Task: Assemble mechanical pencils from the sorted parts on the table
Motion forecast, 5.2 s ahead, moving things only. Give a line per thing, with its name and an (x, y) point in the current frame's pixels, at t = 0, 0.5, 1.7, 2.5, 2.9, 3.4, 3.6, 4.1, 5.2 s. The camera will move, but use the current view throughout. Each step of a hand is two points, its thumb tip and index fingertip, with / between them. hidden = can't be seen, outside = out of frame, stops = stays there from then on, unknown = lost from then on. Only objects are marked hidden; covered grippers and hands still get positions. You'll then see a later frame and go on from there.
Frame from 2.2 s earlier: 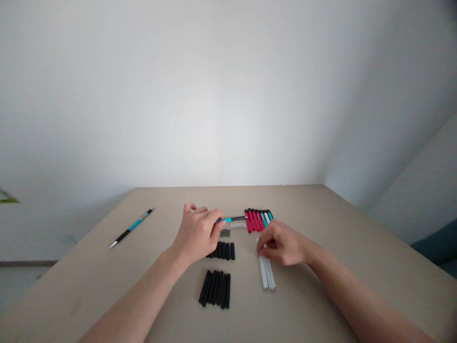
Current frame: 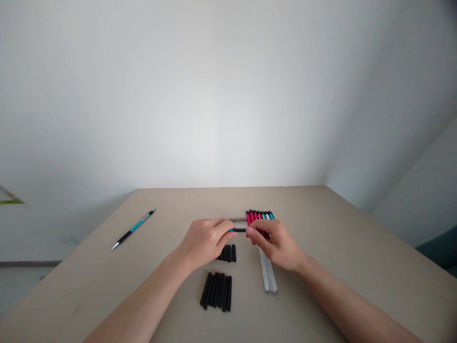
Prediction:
black inner pen tube: (241, 230) (242, 230) (242, 229) (250, 224) (245, 231) (245, 244) (245, 269) (241, 295) (234, 293)
left hand: (234, 233)/(232, 233) (234, 233)/(233, 232) (234, 232)/(234, 230) (224, 226)/(222, 231) (235, 233)/(236, 233) (224, 221)/(224, 225) (224, 221)/(224, 224) (224, 223)/(224, 226) (225, 229)/(226, 234)
right hand: (247, 229)/(254, 245) (247, 229)/(248, 238) (249, 229)/(249, 234) (256, 224)/(259, 235) (251, 229)/(256, 242) (251, 243)/(251, 250) (255, 265)/(245, 271) (253, 285)/(237, 289) (241, 244)/(244, 243)

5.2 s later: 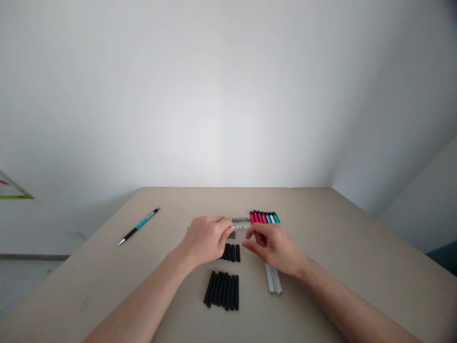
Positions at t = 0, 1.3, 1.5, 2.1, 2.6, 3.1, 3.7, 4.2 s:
small metal spring: (243, 227) (241, 234) (240, 234) (238, 234) stops
white ink refill: (238, 227) (230, 224) (230, 224) (231, 225) (231, 224) (238, 231) (245, 220) (253, 228)
right hand: (245, 244)/(248, 243) (249, 234)/(243, 237) (250, 235)/(246, 240) (247, 238)/(239, 233) (246, 239)/(238, 238) (242, 231)/(239, 237) (263, 216)/(265, 225) (253, 232)/(250, 235)

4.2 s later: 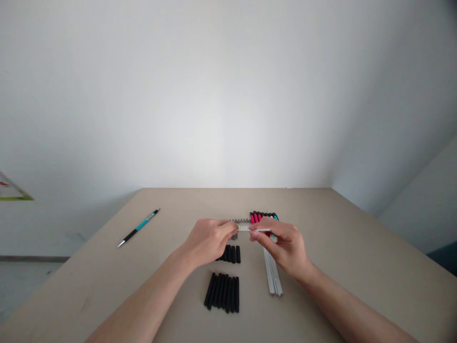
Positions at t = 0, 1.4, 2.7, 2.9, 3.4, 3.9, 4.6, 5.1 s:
white ink refill: (255, 230) (260, 267) (266, 269) stops
left hand: (232, 230)/(235, 233) (222, 225)/(229, 227) (235, 223)/(242, 231) (250, 234)/(257, 252) (239, 221)/(238, 222) (237, 225)/(237, 223) (221, 218)/(228, 219) (226, 221)/(228, 224)
right hand: (254, 233)/(250, 236) (270, 267)/(261, 274) (250, 253)/(246, 248) (242, 261)/(248, 256) (252, 227)/(249, 227) (256, 223)/(253, 222) (262, 220)/(259, 219) (262, 219)/(259, 219)

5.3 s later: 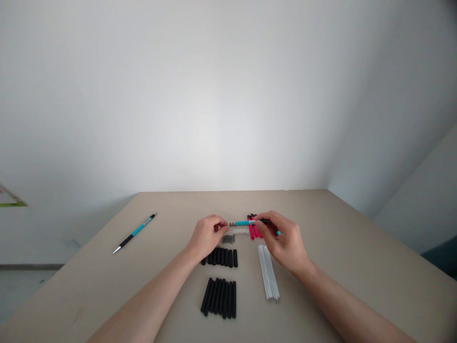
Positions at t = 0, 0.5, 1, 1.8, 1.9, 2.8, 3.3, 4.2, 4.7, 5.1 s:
teal pen barrel with black clicker: (249, 223) (251, 223) (249, 223) (282, 218) (286, 217) (283, 230) (279, 226) stops
teal and black pen: (136, 232) (136, 232) (136, 232) (136, 232) (136, 232) (136, 232) (136, 232) (149, 230) (228, 234) (227, 233)
silver cone pen tip: (116, 250) (116, 250) (116, 250) (116, 250) (116, 250) (116, 250) (116, 250) (130, 240) (198, 234) (195, 233)
black rubber pen grip: (126, 241) (126, 241) (126, 241) (126, 241) (126, 241) (126, 241) (126, 241) (140, 234) (163, 230) (187, 225)
left hand: (227, 227)/(228, 230) (229, 230)/(234, 230) (231, 231)/(235, 231) (225, 228)/(230, 225) (218, 222)/(224, 222) (212, 228)/(223, 228) (164, 214)/(153, 211) (172, 215)/(176, 215) (238, 237)/(250, 227) (240, 238)/(251, 217)

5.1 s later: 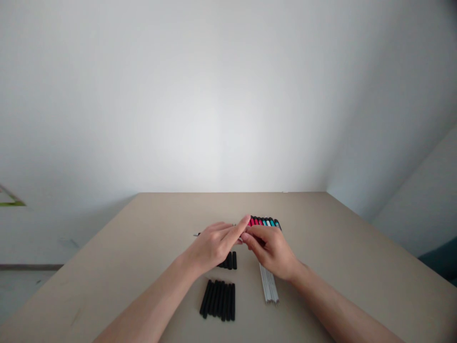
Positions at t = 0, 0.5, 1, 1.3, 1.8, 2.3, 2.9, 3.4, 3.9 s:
teal and black pen: (227, 234) (239, 219) (237, 222) (235, 221) (238, 225) (239, 224) (249, 215) stops
black rubber pen grip: (188, 226) (226, 219) (226, 222) (225, 221) (226, 226) (226, 224) (238, 216) stops
left hand: (240, 240)/(251, 219) (221, 222)/(223, 218) (218, 218)/(212, 232) (218, 218)/(213, 231) (218, 218)/(209, 240) (219, 217)/(213, 240) (217, 227)/(222, 227) (218, 229)/(224, 228) (219, 228)/(223, 231)
right hand: (243, 236)/(248, 249) (268, 212)/(270, 234) (264, 216)/(268, 238) (261, 217)/(265, 237) (258, 221)/(257, 221) (256, 224)/(251, 224) (263, 217)/(263, 216) stops

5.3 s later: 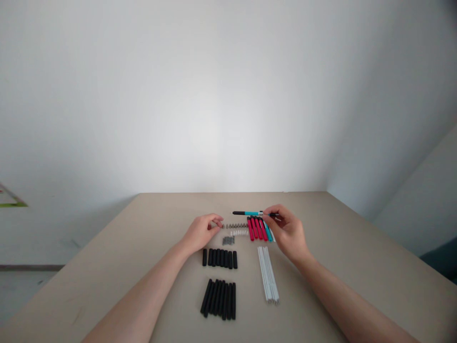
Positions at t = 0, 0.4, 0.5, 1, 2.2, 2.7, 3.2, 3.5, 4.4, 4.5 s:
teal and black pen: (251, 213) (250, 215) (250, 215) (246, 218) (243, 225) (241, 227) (241, 236) (246, 233) (252, 225) (252, 225)
black rubber pen grip: (240, 212) (238, 215) (238, 215) (235, 218) (229, 225) (229, 226) (231, 235) (220, 227) (202, 242) (199, 246)
left hand: (219, 228)/(224, 223) (220, 228)/(223, 223) (220, 227)/(223, 223) (225, 225)/(223, 217) (227, 226)/(223, 227) (229, 228)/(227, 230) (234, 236)/(230, 236) (218, 223)/(217, 227) (210, 234)/(205, 238) (207, 239)/(201, 242)
right hand: (264, 215)/(265, 216) (263, 216)/(264, 217) (263, 216)/(264, 217) (260, 219)/(260, 219) (256, 222)/(258, 234) (254, 224)/(256, 236) (245, 235)/(255, 251) (254, 232)/(262, 248) (257, 227)/(263, 240) (257, 227)/(263, 240)

